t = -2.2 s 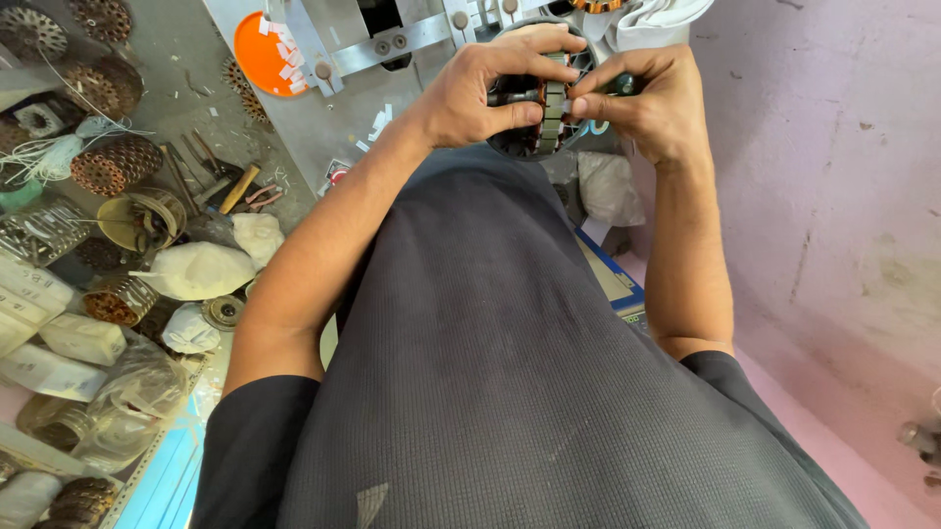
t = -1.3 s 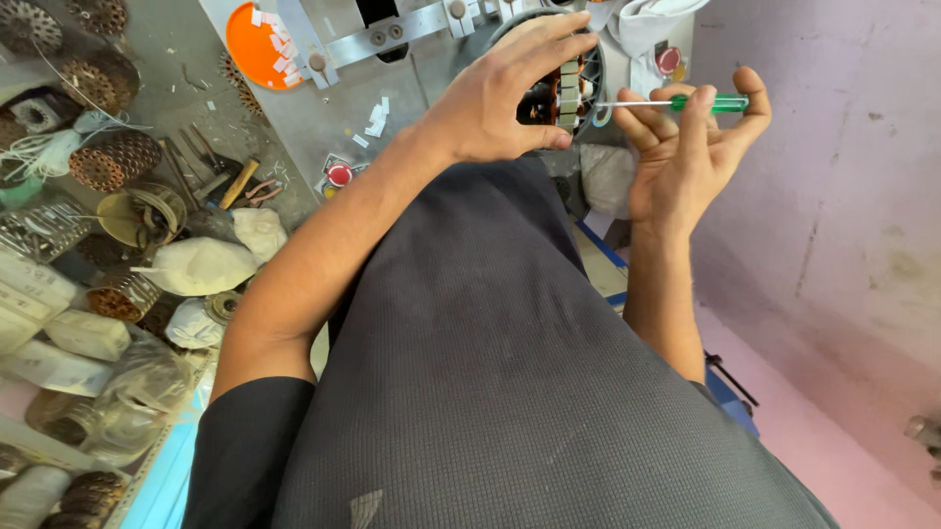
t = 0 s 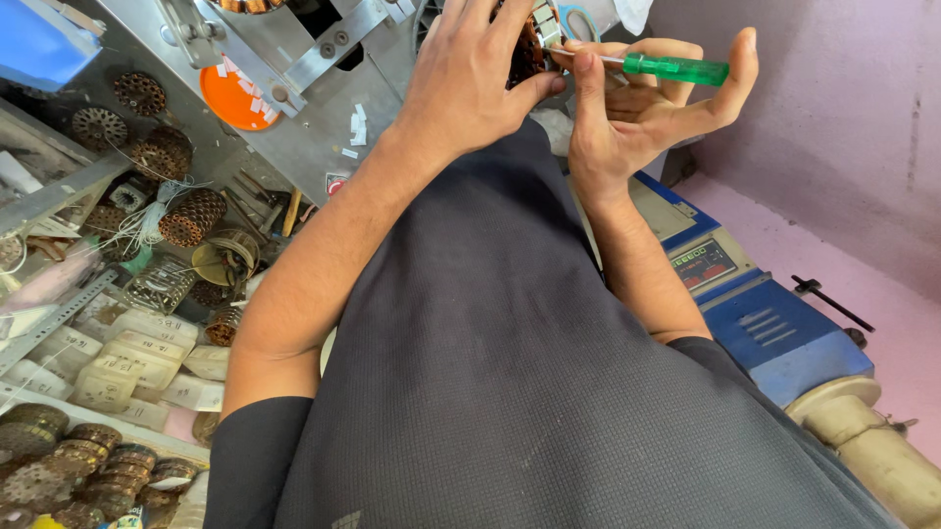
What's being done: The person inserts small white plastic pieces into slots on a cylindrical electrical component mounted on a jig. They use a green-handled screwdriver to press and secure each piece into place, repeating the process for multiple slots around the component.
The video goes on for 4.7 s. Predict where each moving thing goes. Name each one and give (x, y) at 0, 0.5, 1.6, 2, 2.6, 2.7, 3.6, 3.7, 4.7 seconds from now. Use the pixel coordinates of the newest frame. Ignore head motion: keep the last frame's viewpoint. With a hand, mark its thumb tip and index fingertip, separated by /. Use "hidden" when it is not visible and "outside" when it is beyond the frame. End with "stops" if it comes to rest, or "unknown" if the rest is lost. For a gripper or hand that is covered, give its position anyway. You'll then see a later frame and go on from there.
green-handled screwdriver: (644, 65) (641, 79) (641, 68) (594, 81) (571, 121) (565, 131) (540, 57) (556, 35) (674, 24)
copper-wound stator with steel shaft: (540, 29) (544, 32) (497, 64) (478, 73) (483, 77) (484, 80) (475, 81) (472, 84) (456, 87)
left hand: (558, 83)/outside (559, 83)/outside (533, 117)/outside (531, 125)/outside (482, 85)/(488, 26) (488, 82)/(495, 31) (482, 73)/(492, 31) (484, 74)/(491, 34) (372, 102)/(368, 84)
right hand: (588, 54)/(744, 54) (588, 62)/(730, 66) (588, 60)/(741, 46) (555, 74)/(683, 60) (542, 105)/(606, 139) (539, 107)/(594, 149) (515, 55)/outside (528, 50)/outside (615, 13)/outside

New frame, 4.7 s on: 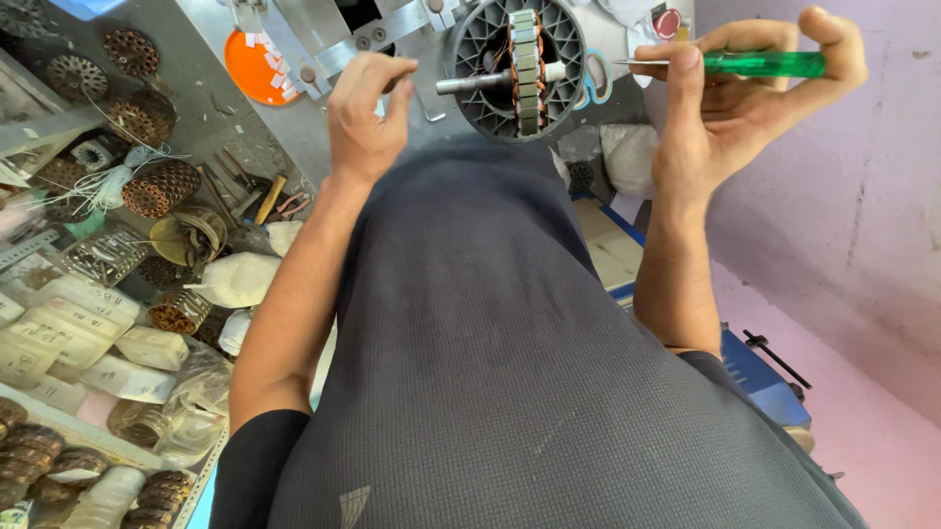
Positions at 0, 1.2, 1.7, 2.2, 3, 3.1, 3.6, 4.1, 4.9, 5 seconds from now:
green-handled screwdriver: (723, 63) (640, 96) (532, 111) (551, 119) (577, 130) (575, 132) (580, 106) (585, 80) (573, 73) (581, 86)
copper-wound stator with steel shaft: (525, 73) (525, 73) (525, 73) (525, 73) (509, 90) (508, 91) (511, 90) (510, 96) (505, 85) (506, 89)
small white plastic piece: hidden hidden (463, 112) (490, 104) (530, 92) (528, 93) (522, 98) hidden hidden hidden
left hand: (409, 87)/(411, 69) (364, 114)/(357, 99) (449, 115)/(443, 103) (484, 106)/(481, 90) (493, 102)/(523, 50) (497, 102)/(522, 58) (504, 95)/(526, 62) (499, 98)/(520, 60) (465, 88)/(456, 29) (372, 17)/(308, 16)
right hand: (670, 46)/(783, 33) (596, 81)/(612, 49) (479, 117)/(488, 102) (512, 96)/(511, 79) (538, 98)/(547, 95) (538, 100)/(547, 98) (531, 103)/(532, 101) (528, 100)/(534, 85) (517, 95)/(535, 65) (528, 89)/(547, 68)

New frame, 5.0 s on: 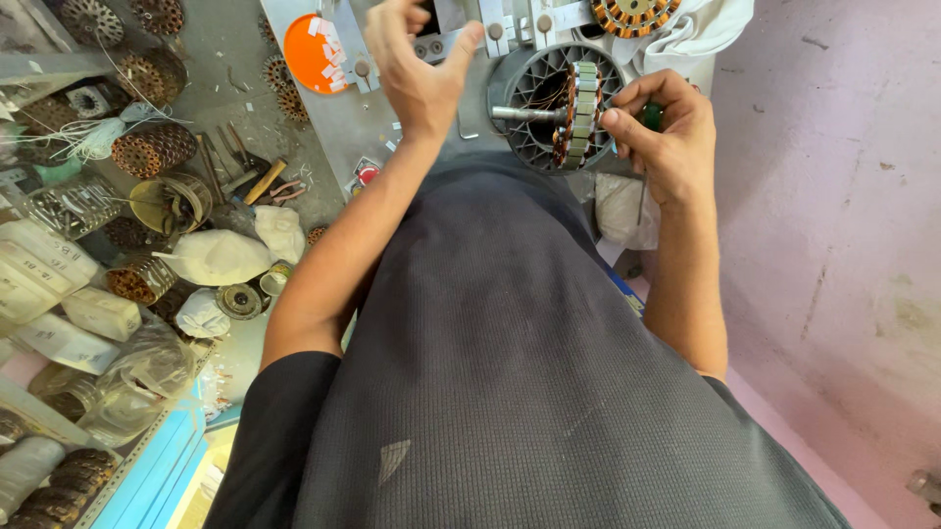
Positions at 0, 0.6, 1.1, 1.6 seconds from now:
green-handled screwdriver: (650, 123) (667, 154) (645, 141) (652, 125)
left hand: (475, 26)/(422, 10) outside (527, 91)/(513, 57) (549, 106)/(553, 52)
right hand: (603, 116)/(623, 102) (649, 131)/(665, 108) (637, 112)/(645, 94) (607, 109)/(621, 99)

